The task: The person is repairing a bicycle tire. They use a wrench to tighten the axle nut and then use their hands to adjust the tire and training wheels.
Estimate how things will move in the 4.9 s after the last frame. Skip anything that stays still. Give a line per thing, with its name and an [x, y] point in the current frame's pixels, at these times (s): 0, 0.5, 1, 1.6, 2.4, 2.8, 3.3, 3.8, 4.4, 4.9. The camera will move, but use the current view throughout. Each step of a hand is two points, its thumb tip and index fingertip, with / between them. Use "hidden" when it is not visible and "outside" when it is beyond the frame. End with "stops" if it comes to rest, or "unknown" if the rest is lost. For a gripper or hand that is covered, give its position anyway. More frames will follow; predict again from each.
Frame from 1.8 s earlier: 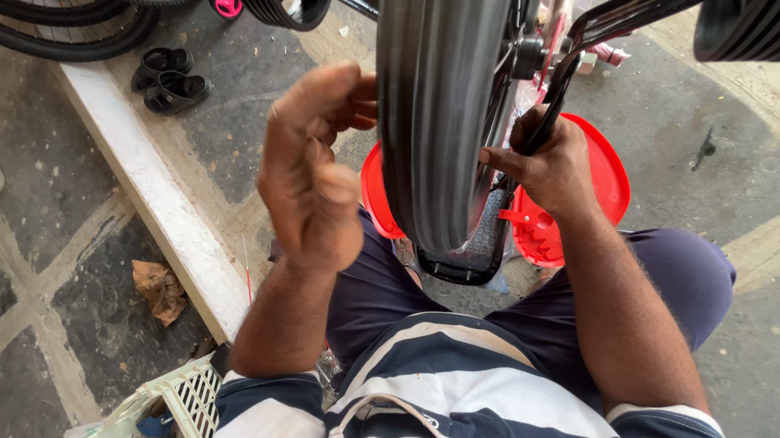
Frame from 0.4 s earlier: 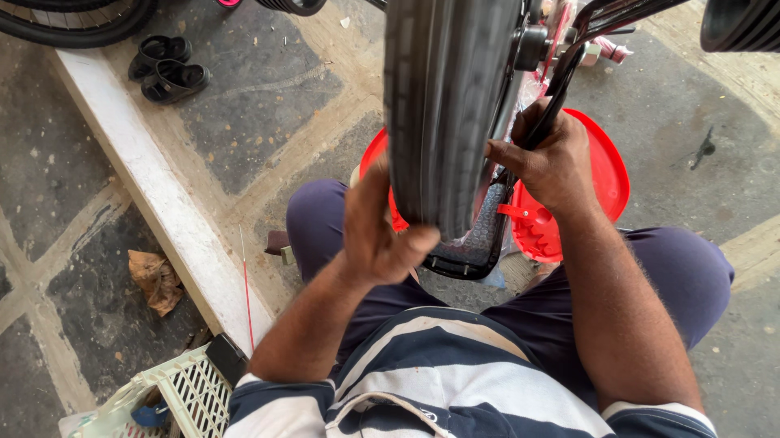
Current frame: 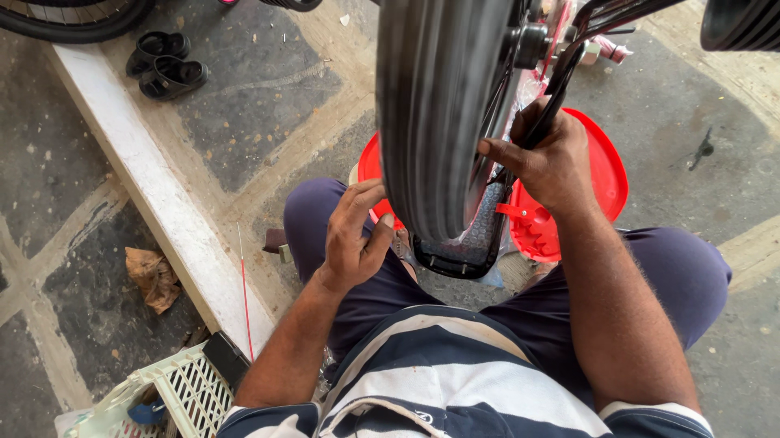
left hand: [389, 214]/[390, 186] [419, 239]/[408, 183] [433, 245]/[406, 180] [450, 235]/[440, 171] [407, 160]/[410, 122] [458, 251]/[448, 183] [425, 42]/[418, 46] unknown

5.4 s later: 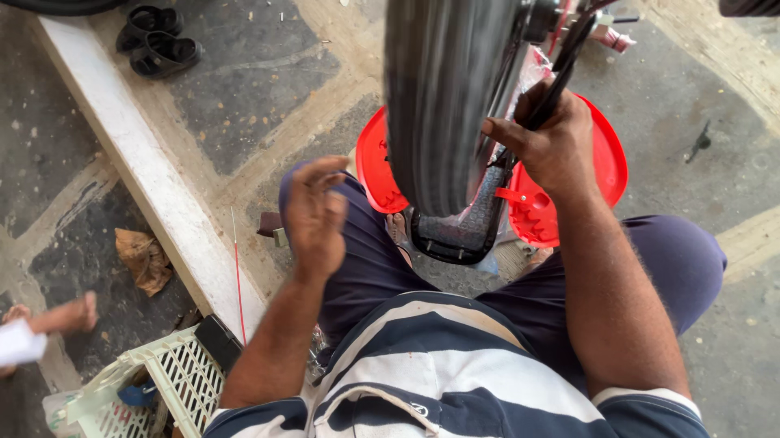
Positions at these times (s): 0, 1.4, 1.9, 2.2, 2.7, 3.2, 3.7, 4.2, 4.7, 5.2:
knobby black bicycle wheel: [451, 91] [472, 69] [472, 69] [472, 69] [474, 35] outside [462, 19] [442, 67] [456, 63] [427, 75]
left hand: [334, 197]/[329, 164] outside/[26, 227] [383, 356]/[408, 236] [371, 246]/[377, 206] [432, 151]/outside [450, 192]/[433, 4] [429, 199]/[414, 110] [353, 168]/[365, 106] [305, 24]/outside [344, 153]/[375, 124]
right hand: [486, 125]/[529, 126] [538, 151]/[578, 130] [415, 356]/[408, 347] [640, 173]/[655, 174] [512, 139]/[536, 105] [506, 135]/[535, 117] [496, 132]/[527, 108] [487, 126]/[524, 97] stops

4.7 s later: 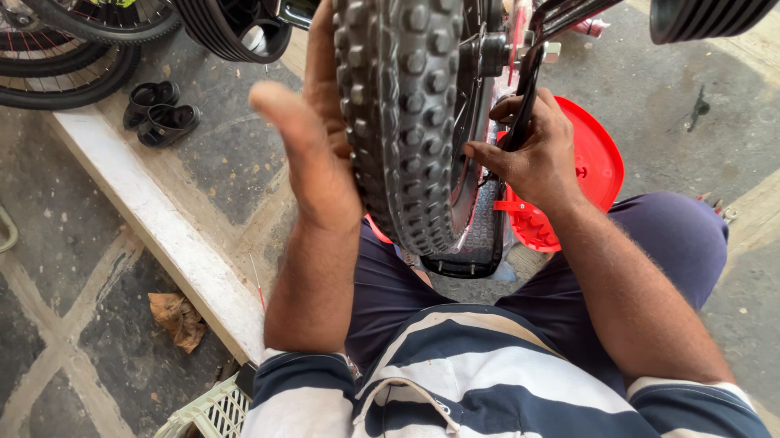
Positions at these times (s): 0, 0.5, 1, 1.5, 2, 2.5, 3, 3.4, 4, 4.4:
knobby black bicycle wheel: [412, 109] [400, 112] [400, 113] [396, 115] [397, 116] [397, 121] [399, 121] [408, 106] stops
small round metal spoke wrench: hidden hidden hidden hidden hidden hidden hidden [543, 99] [462, 150] [453, 163]
left hand: [260, 117]/[340, 18] [333, 201]/[359, 167] [354, 244]/[372, 184] [440, 240]/[398, 188] [392, 263]/[379, 210] [442, 267]/[406, 203] [454, 249]/[439, 223] [457, 241]/[436, 209] [445, 257]/[421, 207] [441, 266]/[413, 200]
right hand: [466, 149]/[498, 120] [464, 148]/[498, 117] [463, 149]/[498, 118] [463, 150]/[498, 118] [463, 144]/[497, 112] [461, 148]/[494, 116] [462, 150]/[495, 118] [511, 131]/[527, 99] [460, 157]/[455, 136] [457, 161]/[448, 140]

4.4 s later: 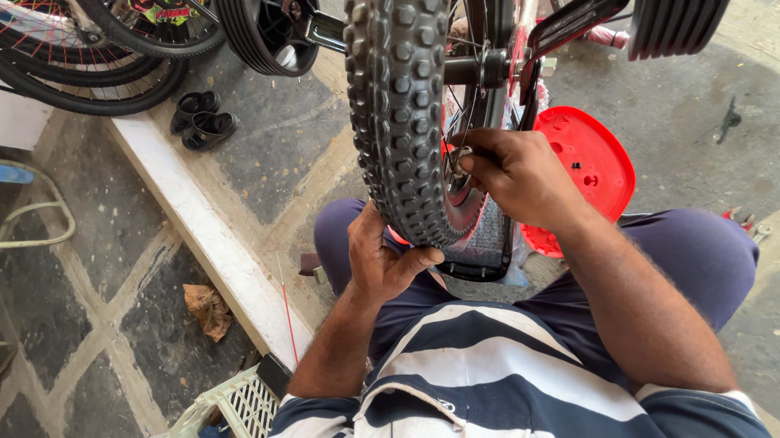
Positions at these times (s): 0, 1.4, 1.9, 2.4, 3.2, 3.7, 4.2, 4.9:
knobby black bicycle wheel: [418, 107] [425, 95] [424, 98] [425, 101] [409, 116] [415, 116] [415, 81] [410, 71]
small round metal spoke wrench: [461, 162] [502, 164] [493, 166] [487, 166] [449, 162] [450, 174] [451, 185] [432, 187]
left hand: [444, 257]/[420, 195] [406, 140]/[423, 135] [408, 144]/[423, 141] [412, 151]/[427, 145] [432, 163]/[442, 155] [447, 164]/[450, 157] [446, 177]/[444, 162] [447, 194]/[440, 177]
right hand: [464, 160]/[457, 140] [501, 159]/[486, 151] [497, 161]/[478, 153] [490, 164]/[478, 151] [449, 164]/[442, 151] [479, 197]/[473, 166] [454, 267]/[469, 212] [453, 280]/[471, 227]

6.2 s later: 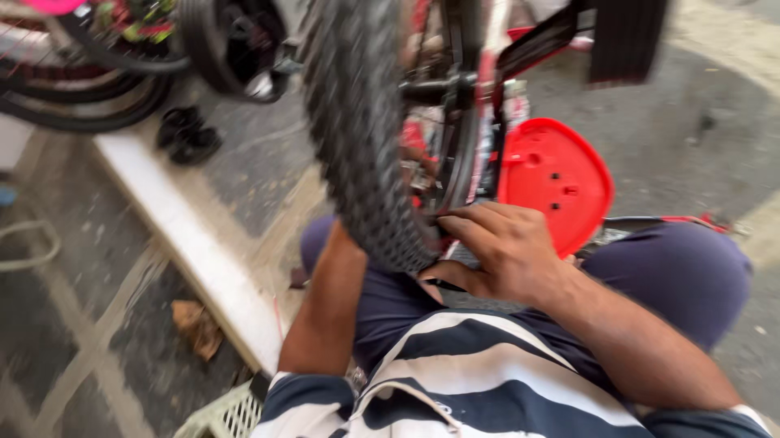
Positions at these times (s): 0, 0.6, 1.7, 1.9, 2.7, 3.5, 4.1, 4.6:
knobby black bicycle wheel: [384, 122] [374, 144] [401, 102] [397, 87] [389, 105] [385, 99] [382, 100] [378, 109]
small round metal spoke wrench: [414, 176] [428, 195] [465, 169] [399, 137] [392, 155] [376, 171] [380, 164] [375, 171]
left hand: [419, 183]/[419, 164] [431, 204]/[430, 182] [378, 156]/[346, 100] [358, 109]/[338, 61] [380, 167]/[294, 94] [384, 209]/[266, 90] [350, 197]/[267, 86] [335, 171]/[272, 71]
right hand: [432, 280]/[445, 224] [414, 288]/[432, 233] [428, 172]/[411, 140] [406, 136]/[392, 130] [398, 163]/[354, 145] [381, 177]/[362, 153] [381, 164]/[365, 136] [374, 178]/[355, 158]

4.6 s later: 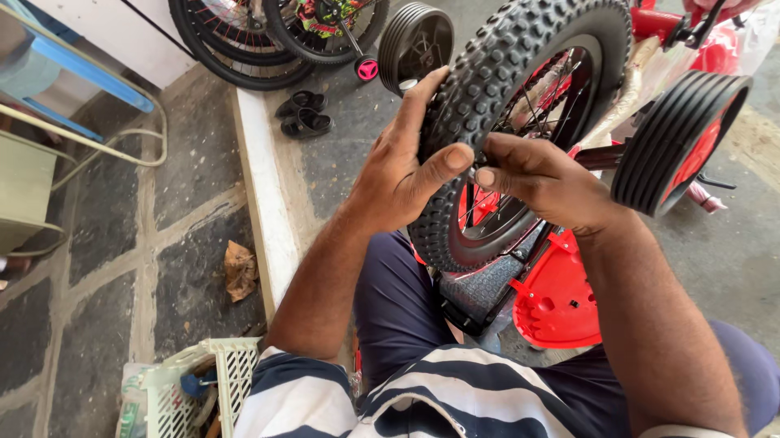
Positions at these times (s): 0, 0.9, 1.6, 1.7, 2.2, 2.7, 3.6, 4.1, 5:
small round metal spoke wrench: [475, 174] [480, 158] [477, 163] [481, 167] [481, 166] [481, 164] [481, 161] [481, 166] [496, 167]
left hand: [461, 152]/[438, 67] [462, 133]/[441, 56] [465, 141]/[439, 64] [463, 141]/[439, 65] [467, 139]/[442, 62] [466, 132]/[444, 58] [469, 136]/[442, 59] [469, 135]/[444, 58] [470, 129]/[445, 54]
right hand: [474, 178]/[463, 158] [473, 171]/[469, 133] [468, 163]/[471, 143] [467, 174]/[466, 150] [472, 177]/[460, 144] [474, 173]/[490, 157] [478, 169]/[481, 152] [486, 168]/[467, 141] [479, 159]/[490, 147]

